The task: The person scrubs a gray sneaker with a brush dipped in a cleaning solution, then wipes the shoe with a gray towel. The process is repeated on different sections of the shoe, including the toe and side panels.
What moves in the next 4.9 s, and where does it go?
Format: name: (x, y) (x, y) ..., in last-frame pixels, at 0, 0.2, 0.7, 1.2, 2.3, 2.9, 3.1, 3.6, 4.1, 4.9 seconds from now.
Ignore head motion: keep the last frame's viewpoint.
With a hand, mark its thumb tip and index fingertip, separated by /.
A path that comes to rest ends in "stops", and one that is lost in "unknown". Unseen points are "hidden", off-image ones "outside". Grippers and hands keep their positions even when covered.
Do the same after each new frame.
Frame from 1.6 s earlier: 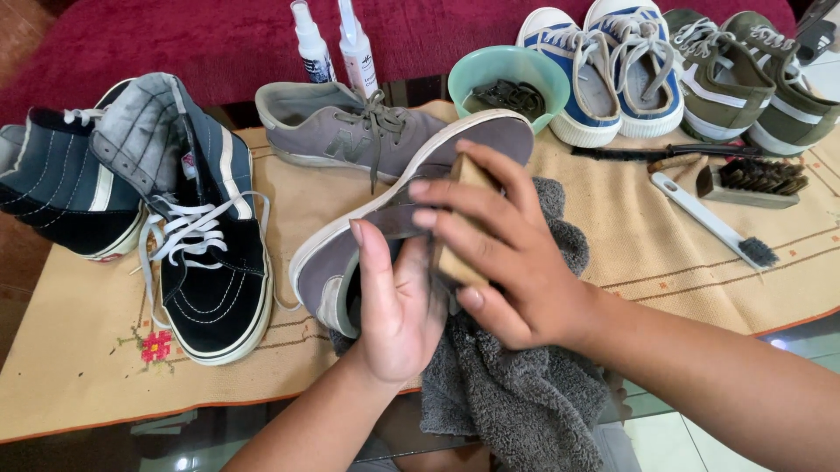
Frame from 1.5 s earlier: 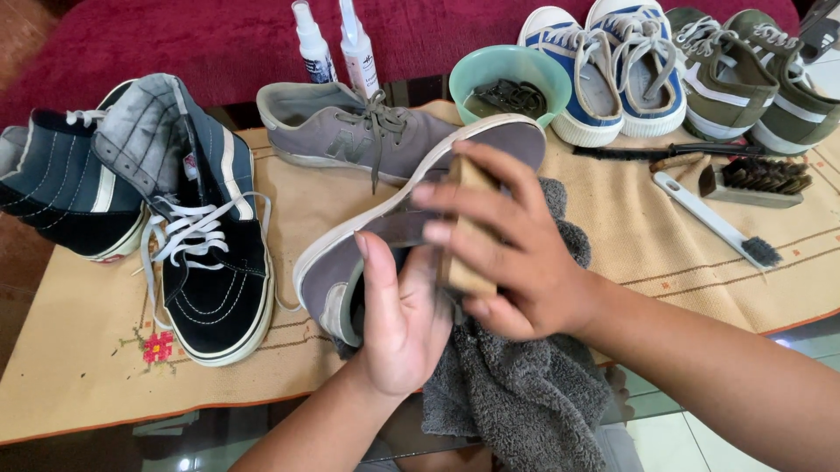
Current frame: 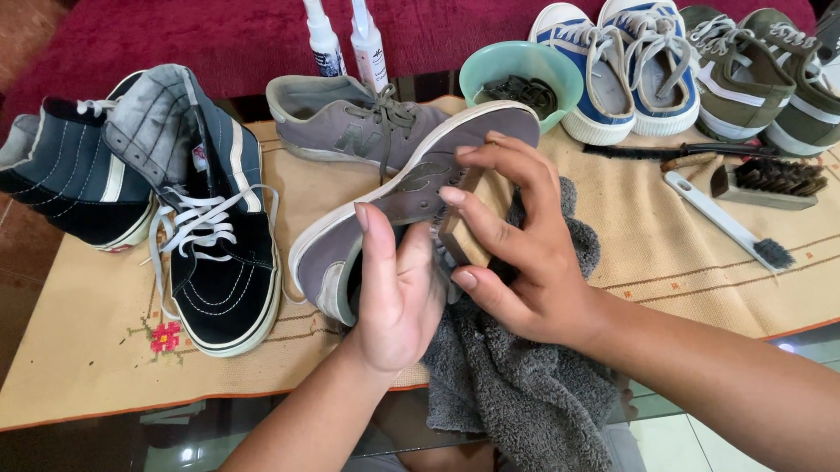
gray unlaced sneaker: (409, 199) (412, 197) (411, 201) (412, 193) (429, 170) (435, 175) (434, 177) (430, 181) (435, 182) (437, 179)
wooden brush with white bristles: (472, 216) (463, 244) (483, 205) (484, 207) (470, 216) (461, 244) (467, 241) (456, 261) (471, 232) (464, 242)
left hand: (360, 209)/(474, 157) (354, 213)/(473, 179) (387, 228)/(476, 172) (365, 225)/(471, 161) (291, 203)/(442, 149) (312, 203)/(451, 172) (316, 206)/(455, 168) (326, 211)/(471, 181) (313, 207)/(461, 164) (269, 179)/(440, 151)
right hand: (463, 270)/(442, 195) (462, 329)/(424, 271) (470, 254)/(446, 196) (470, 260)/(447, 205) (452, 267)/(434, 221) (443, 316)/(420, 272) (450, 302)/(423, 255) (450, 345)/(410, 312) (461, 302)/(438, 255) (452, 319)/(431, 288)

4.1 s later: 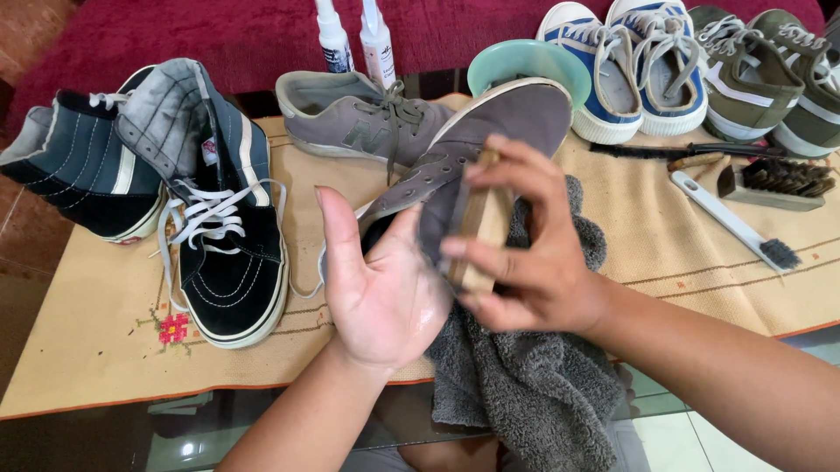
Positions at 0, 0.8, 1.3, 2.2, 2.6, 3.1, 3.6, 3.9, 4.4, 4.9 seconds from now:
gray unlaced sneaker: (444, 176) (446, 173) (445, 175) (443, 172) (443, 176) (434, 182) (426, 196) (435, 189) (447, 165) (429, 150)
wooden brush with white bristles: (479, 226) (473, 236) (487, 204) (473, 233) (479, 220) (461, 266) (488, 228) (557, 125) (626, 205) (635, 205)
gray towel: (522, 344) (522, 344) (522, 344) (522, 344) (522, 344) (522, 344) (522, 344) (522, 344) (522, 344) (519, 324)
left hand: (322, 199)/(470, 158) (280, 172)/(450, 145) (287, 172)/(455, 138) (280, 177)/(449, 136) (298, 183)/(454, 138) (328, 191)/(475, 167) (360, 213)/(489, 176) (323, 196)/(469, 147) (281, 175)/(428, 131) (276, 194)/(404, 126)
right hand: (468, 295)/(446, 248) (459, 313)/(438, 281) (466, 268)/(445, 224) (463, 301)/(429, 251) (464, 278)/(440, 220) (456, 350)/(417, 307) (473, 303)/(447, 251) (607, 99)/(530, 90) (598, 143)/(596, 178) (509, 252)/(537, 202)

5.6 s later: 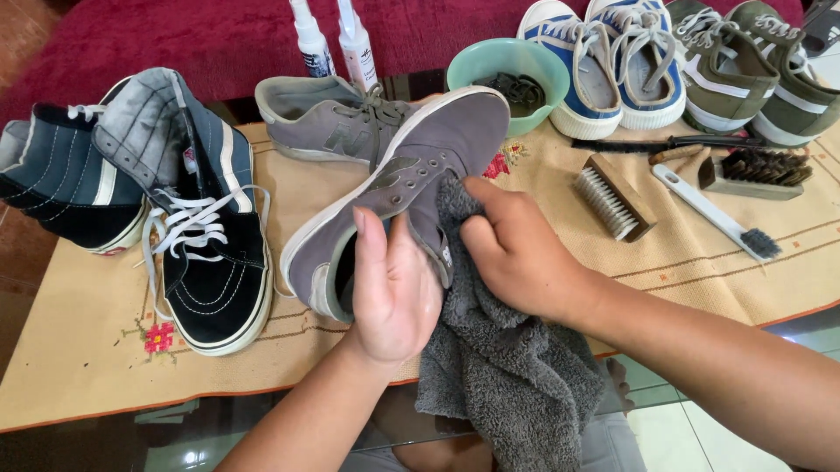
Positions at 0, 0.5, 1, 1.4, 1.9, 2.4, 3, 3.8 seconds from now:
gray unlaced sneaker: (400, 190) (402, 168) (392, 196) (395, 195) (401, 179) (400, 183) (375, 160) (332, 185)
gray towel: (505, 334) (501, 352) (499, 322) (495, 343) (497, 372) (500, 312) (497, 360) (496, 331)
left hand: (359, 206)/(436, 146) (295, 190)/(404, 127) (412, 210)/(460, 156) (362, 210)/(425, 165) (316, 195)/(419, 146) (338, 220)/(437, 155) (311, 219)/(399, 157) (330, 235)/(316, 212)
right hand: (474, 216)/(451, 219) (472, 264)/(436, 294) (466, 180)/(446, 172) (468, 239)/(436, 239) (456, 306)/(412, 313) (508, 173)/(488, 170) (446, 294)/(454, 314) (488, 216)/(479, 242)

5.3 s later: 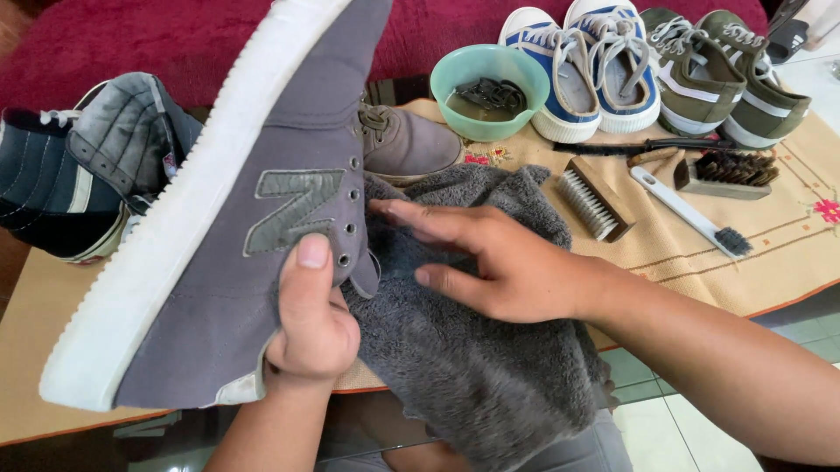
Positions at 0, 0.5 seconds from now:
gray unlaced sneaker: (236, 210) (319, 209)
left hand: (312, 242)/(285, 190) (375, 209)/(397, 264)
right hand: (417, 274)/(377, 202) (452, 403)/(417, 398)

